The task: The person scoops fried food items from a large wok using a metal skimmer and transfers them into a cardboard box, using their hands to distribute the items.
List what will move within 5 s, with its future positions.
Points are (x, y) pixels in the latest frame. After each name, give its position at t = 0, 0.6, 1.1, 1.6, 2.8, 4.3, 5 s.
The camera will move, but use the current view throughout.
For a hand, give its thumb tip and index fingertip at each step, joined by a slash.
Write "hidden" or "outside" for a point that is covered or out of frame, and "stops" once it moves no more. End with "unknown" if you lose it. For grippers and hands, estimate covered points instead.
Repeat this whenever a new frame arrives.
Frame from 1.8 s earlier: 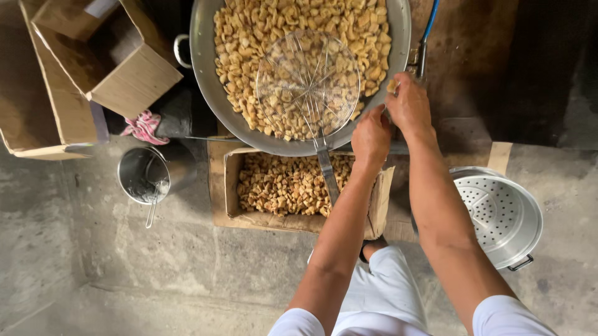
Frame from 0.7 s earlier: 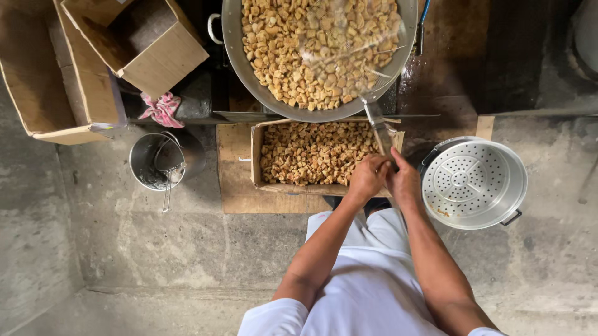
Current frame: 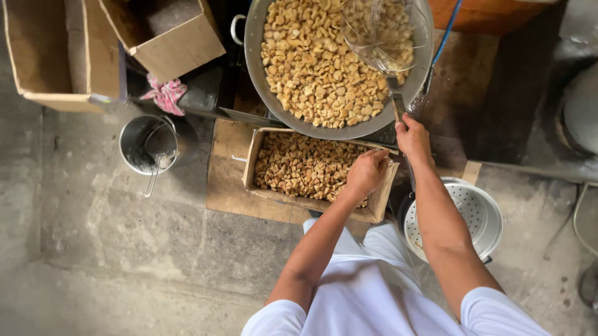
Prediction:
metal wire skimmer with long handle: (385, 51) (363, 11) (342, 11) (337, 42) (406, 55) outside (364, 5)
left hand: (386, 161)/(387, 151) (387, 119)/(382, 108) (389, 114)/(381, 105) (383, 122)/(375, 112) (423, 120)/(415, 109) (435, 74)/(425, 64) (407, 97)/(396, 87)
right hand: (399, 121)/(406, 112) (405, 66)/(408, 55) (396, 56)/(393, 45) (404, 78)/(400, 69) (481, 86)/(472, 72) (455, 25)/(455, 14) (425, 42)/(417, 33)

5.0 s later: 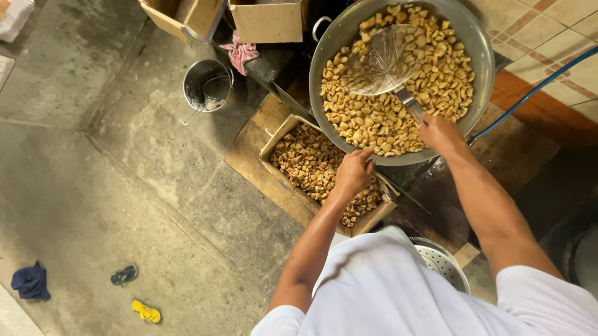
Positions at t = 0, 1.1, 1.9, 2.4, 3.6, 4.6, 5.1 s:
metal wire skimmer with long handle: (389, 71) (370, 119) (404, 132) (434, 109) (403, 102) (482, 2) (437, 48)
left hand: (373, 161)/(372, 148) (350, 193)/(354, 183) (358, 197)/(362, 186) (350, 197)/(350, 185) (356, 195)/(354, 178) (407, 163)/(401, 149) (427, 149)/(422, 135)
right hand: (422, 128)/(422, 118) (397, 176)/(404, 166) (424, 198)/(436, 187) (427, 197)/(435, 192) (406, 182)/(406, 179) (547, 65)/(562, 56) (510, 77)/(508, 65)

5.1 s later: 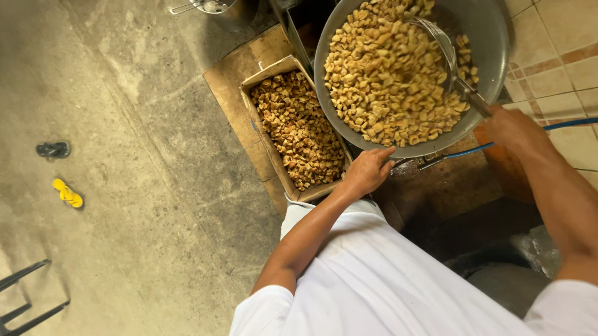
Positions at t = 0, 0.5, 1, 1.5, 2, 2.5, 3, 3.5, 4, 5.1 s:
metal wire skimmer with long handle: (443, 63) (428, 82) (448, 42) (430, 16) (448, 73) (422, 70) (502, 65) (456, 86) (444, 69) (456, 121)
left hand: (393, 162)/(393, 147) (392, 168)/(392, 154) (388, 160)/(388, 145) (389, 158)/(388, 143) (387, 156)/(387, 142) (388, 163)/(387, 149) (391, 169)/(393, 156) (388, 173)/(389, 161) (382, 173)/(384, 159) (376, 177)/(380, 165)
right hand: (492, 120)/(495, 107) (482, 165)/(479, 159) (486, 103)/(493, 98) (480, 45)/(488, 42) (531, 157)/(539, 138) (457, 139)/(457, 140) (461, 166)/(484, 151) (411, 151)/(413, 146) (420, 161)/(425, 149) (402, 160)/(411, 157)

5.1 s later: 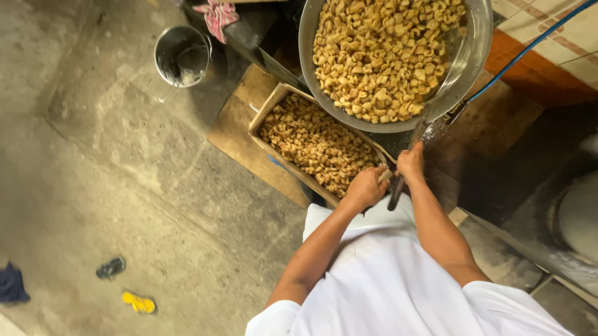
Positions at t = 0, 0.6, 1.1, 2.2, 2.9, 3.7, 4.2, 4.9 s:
metal wire skimmer with long handle: (443, 91) (392, 55) (394, 72) (371, 95) (364, 100) (325, 122) (304, 63) (313, 118)
left hand: (385, 182)/(385, 168) (376, 189)/(356, 153) (373, 182)/(354, 154) (291, 190)/(300, 158) (278, 184)/(290, 157) (209, 155)/(235, 141) (172, 135)/(200, 107) (180, 157)/(211, 144)
right hand: (407, 150)/(416, 142) (369, 135)/(376, 120) (365, 141)/(370, 138) (314, 153)/(327, 146) (300, 149)/(310, 149) (249, 135)/(265, 139) (215, 104)/(238, 105) (230, 138)/(253, 146)

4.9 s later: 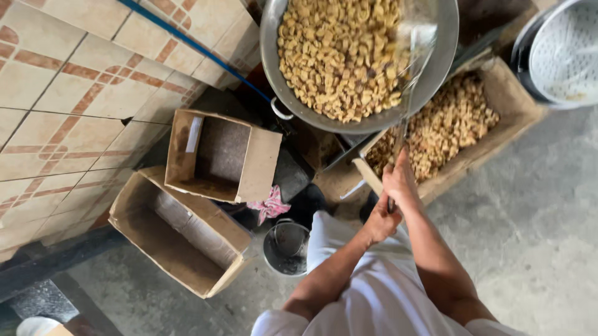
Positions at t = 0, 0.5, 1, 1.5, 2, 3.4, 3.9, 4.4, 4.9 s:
metal wire skimmer with long handle: (414, 65) (416, 105) (401, 79) (384, 89) (395, 100) (373, 79) (368, 49) (345, 27) (331, 18)
left hand: (398, 215)/(395, 183) (354, 223)/(355, 192) (366, 240)/(354, 202) (375, 225)/(366, 192) (401, 236)/(386, 203) (369, 183)/(372, 162) (362, 160)/(364, 139) (332, 156)/(333, 136) (323, 147)/(323, 129)
right hand: (391, 166)/(410, 145) (351, 182)/(364, 167) (358, 186)/(371, 168) (364, 179)/(369, 175) (386, 195)/(389, 196) (406, 168)/(413, 153) (407, 128)/(414, 113) (383, 93)/(389, 81) (372, 75)/(377, 62)

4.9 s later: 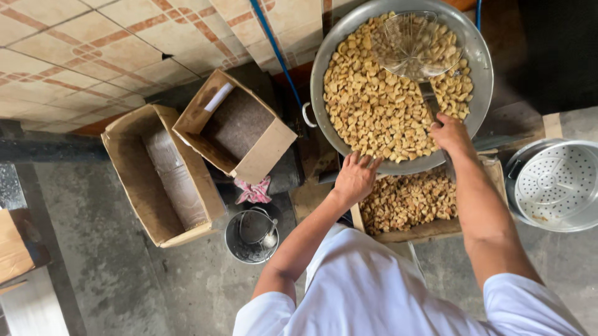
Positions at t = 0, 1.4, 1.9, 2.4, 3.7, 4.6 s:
metal wire skimmer with long handle: (418, 58) (397, 75) (389, 80) (413, 86) (478, 30) (406, 8)
left hand: (374, 173)/(379, 157) (392, 162)/(391, 143) (412, 157)/(413, 138) (421, 162)/(420, 144) (495, 140)/(491, 121) (507, 103)/(493, 89)
right hand: (433, 123)/(439, 112) (459, 133)/(460, 111) (453, 126)/(453, 108) (486, 125)/(482, 106) (550, 84)/(552, 67) (475, 26)/(470, 13)

